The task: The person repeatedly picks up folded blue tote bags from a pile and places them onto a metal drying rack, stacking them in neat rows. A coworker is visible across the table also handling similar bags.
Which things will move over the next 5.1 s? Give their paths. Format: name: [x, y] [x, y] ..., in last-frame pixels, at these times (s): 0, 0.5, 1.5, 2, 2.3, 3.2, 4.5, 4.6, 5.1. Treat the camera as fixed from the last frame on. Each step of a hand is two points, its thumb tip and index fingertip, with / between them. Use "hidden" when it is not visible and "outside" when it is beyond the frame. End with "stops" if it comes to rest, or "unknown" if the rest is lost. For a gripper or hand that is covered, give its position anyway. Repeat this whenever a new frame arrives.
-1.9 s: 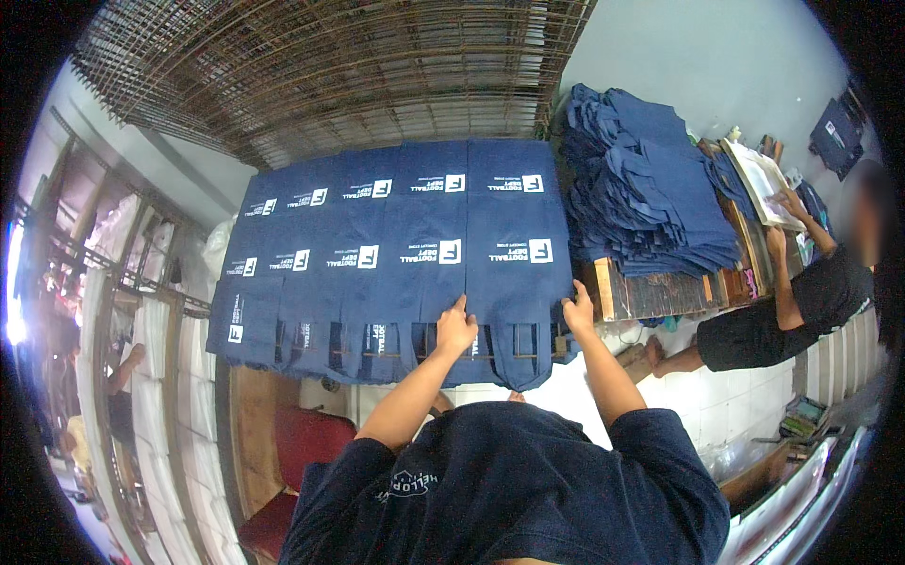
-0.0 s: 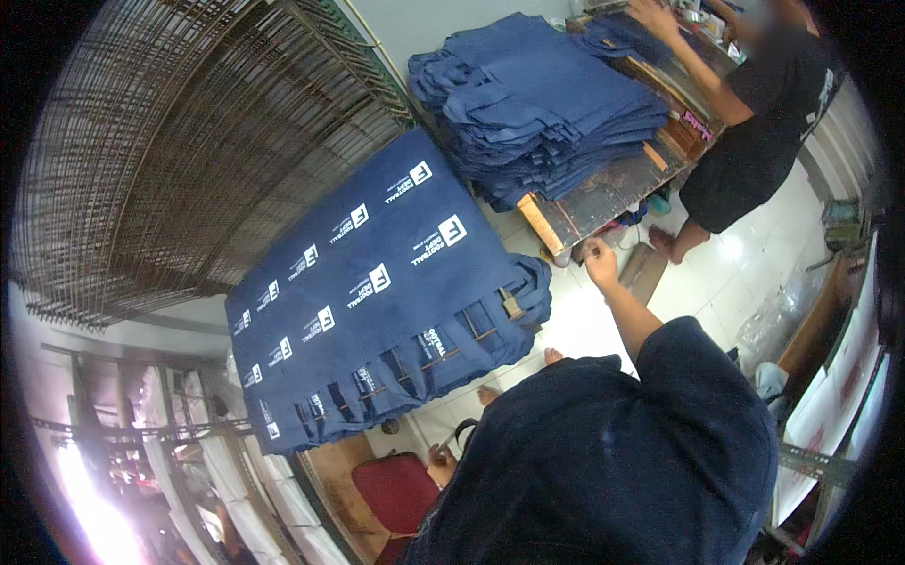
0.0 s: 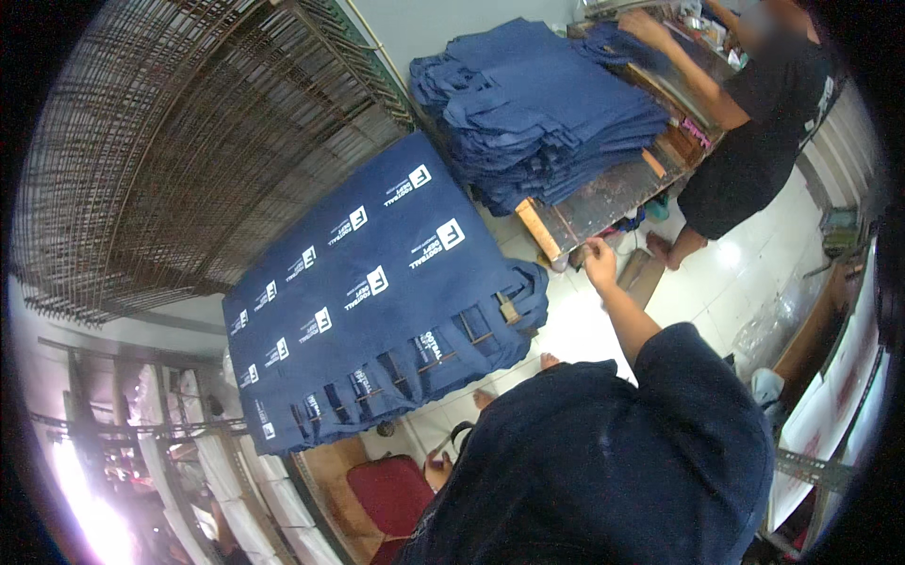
navy printed tote bag: hidden [613, 40] [532, 66] [306, 274] [276, 322] [268, 391] [308, 391] stops
left hand: [444, 452]/[435, 453] [447, 456]/[438, 456] [413, 387]/[402, 379] [312, 305]/[351, 261] [243, 370]/[253, 319] [259, 426]/[260, 428] [305, 429]/[296, 437] stops
right hand: [585, 247]/[587, 240] [651, 97]/[640, 108] [516, 23]/[506, 0] [327, 243]/[262, 216] [275, 259]/[242, 218] [346, 317]/[335, 307] [363, 332]/[353, 326] [367, 329]/[357, 323] [374, 336]/[365, 328]

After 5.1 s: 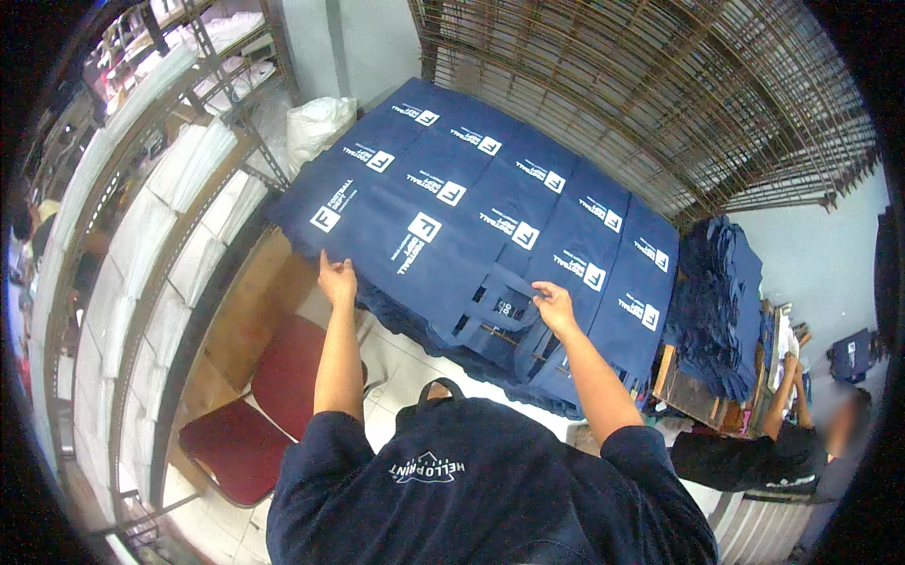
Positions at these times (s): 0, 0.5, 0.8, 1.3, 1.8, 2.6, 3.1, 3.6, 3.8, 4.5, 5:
navy printed tote bag: hidden hidden hidden [781, 341] [757, 311] [757, 389] [684, 298] [516, 293] [508, 299] stops
left hand: [349, 261]/[321, 250] [339, 304]/[311, 301] [386, 400]/[379, 397] [417, 357]/[409, 348] [395, 422]/[389, 419] [669, 318]/[699, 334] [677, 223]/[680, 224] [439, 300]/[417, 281] [433, 312]/[407, 292] [422, 308]/[403, 287] [417, 306]/[400, 285]
right hand: [535, 298]/[533, 284] [578, 319]/[582, 306] [674, 365]/[677, 359] [753, 389]/[740, 379] [760, 341]/[765, 352] [802, 391]/[814, 333] [687, 397]/[664, 373] [616, 322]/[615, 318] [607, 321]/[607, 313] [604, 323]/[607, 313] [599, 328]/[604, 318]

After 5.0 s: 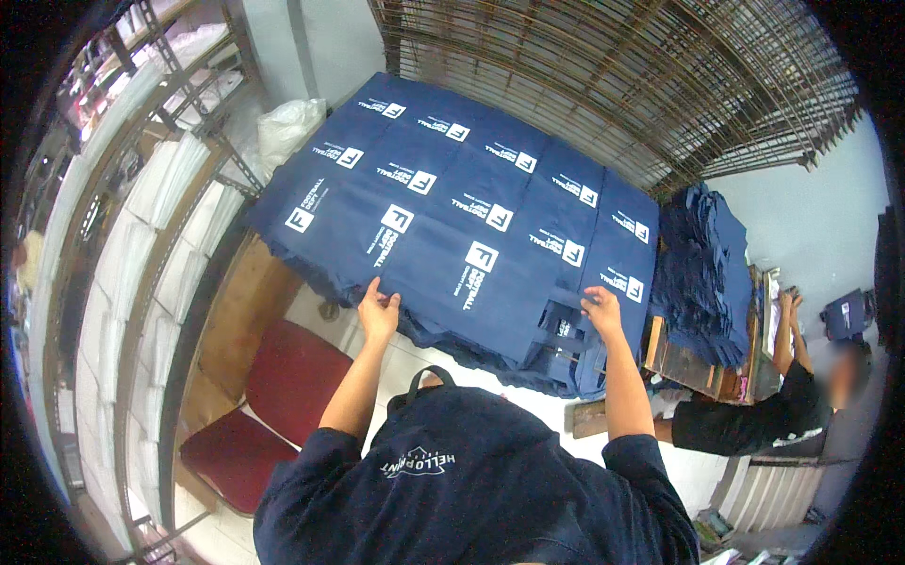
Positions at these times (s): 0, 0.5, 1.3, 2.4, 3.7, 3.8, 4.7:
navy printed tote bag: hidden hidden [784, 325] [748, 282] [735, 285] [737, 264] [562, 319]
left hand: [397, 297]/[378, 278] [393, 298]/[369, 279] [290, 370]/[274, 353] [374, 432]/[368, 433] [708, 186]/[706, 184] [742, 182]/[741, 186] [481, 329]/[470, 309]
right hand: [582, 303]/[587, 293] [579, 302]/[586, 293] [696, 335]/[696, 333] [748, 300]/[745, 300] [740, 364]/[724, 322] [688, 373]/[668, 343] [651, 340]/[651, 329]

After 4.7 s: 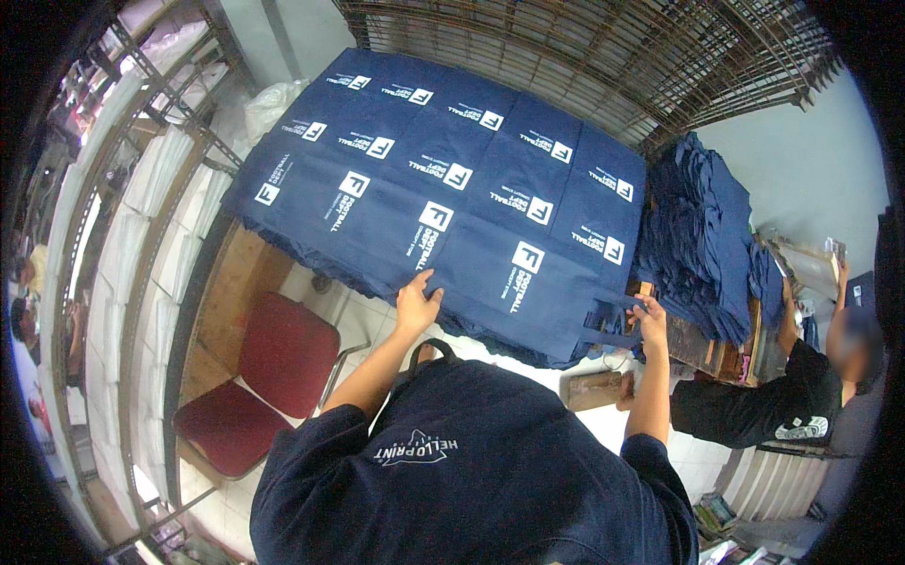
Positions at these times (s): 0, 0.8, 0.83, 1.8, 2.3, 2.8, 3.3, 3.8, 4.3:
metal wire drying tray: hidden hidden hidden [515, 21] [515, 21] outside [556, 19] [490, 176] [476, 184]
left hand: [440, 291]/[429, 271] [434, 294]/[425, 274] [434, 294]/[425, 274] [419, 288]/[404, 263] [623, 36]/outside [682, 6]/outside [687, 33]/[665, 4] [546, 305]/[523, 283] [510, 329]/[498, 303]
right hand: [634, 307]/[635, 296] [633, 304]/[638, 293] [633, 304]/[638, 293] [634, 322]/[644, 324] [604, 408]/[614, 408] [577, 449]/[584, 452] [589, 422]/[597, 421] [592, 417]/[599, 415] [702, 349]/[703, 347]

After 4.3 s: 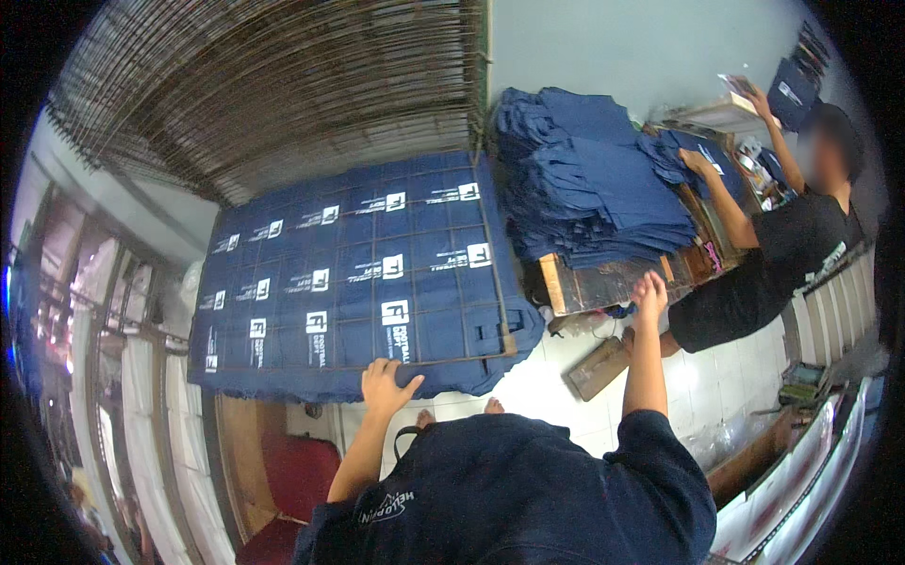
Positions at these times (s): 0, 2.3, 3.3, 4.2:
metal wire drying tray: [353, 271] [316, 285] stops
navy printed tote bag: [696, 161] [177, 238] [227, 248] [222, 248]
left hand: [420, 380]/[398, 364] [151, 217]/[154, 211] [238, 272]/[239, 280] [233, 268]/[239, 284]
right hand: [646, 275]/[648, 271] [458, 322]/[470, 310] [480, 340]/[493, 334] [478, 332]/[491, 326]

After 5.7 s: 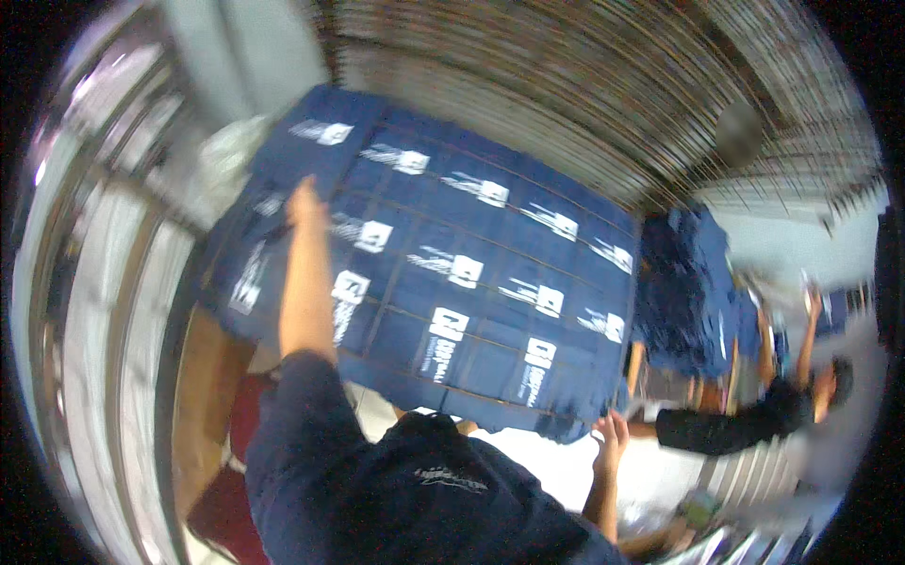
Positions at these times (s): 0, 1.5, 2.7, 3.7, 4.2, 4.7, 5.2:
navy printed tote bag: hidden hidden [542, 279] [390, 157] [389, 158] [381, 155] [381, 155]
navy printed tote bag: hidden hidden hidden hidden hidden [733, 335] [714, 340]
left hand: [311, 177]/[312, 185] [621, 400]/[609, 385] [468, 303]/[468, 260] [266, 386]/[248, 377] [318, 445]/[305, 440] [318, 445]/[311, 437] [375, 426]/[368, 413]
right hand: [610, 418]/[610, 412] [751, 332]/[756, 324] [610, 325]/[611, 276] [418, 203]/[437, 181] [418, 197]/[440, 181] [653, 316]/[659, 314] [699, 382]/[688, 373]

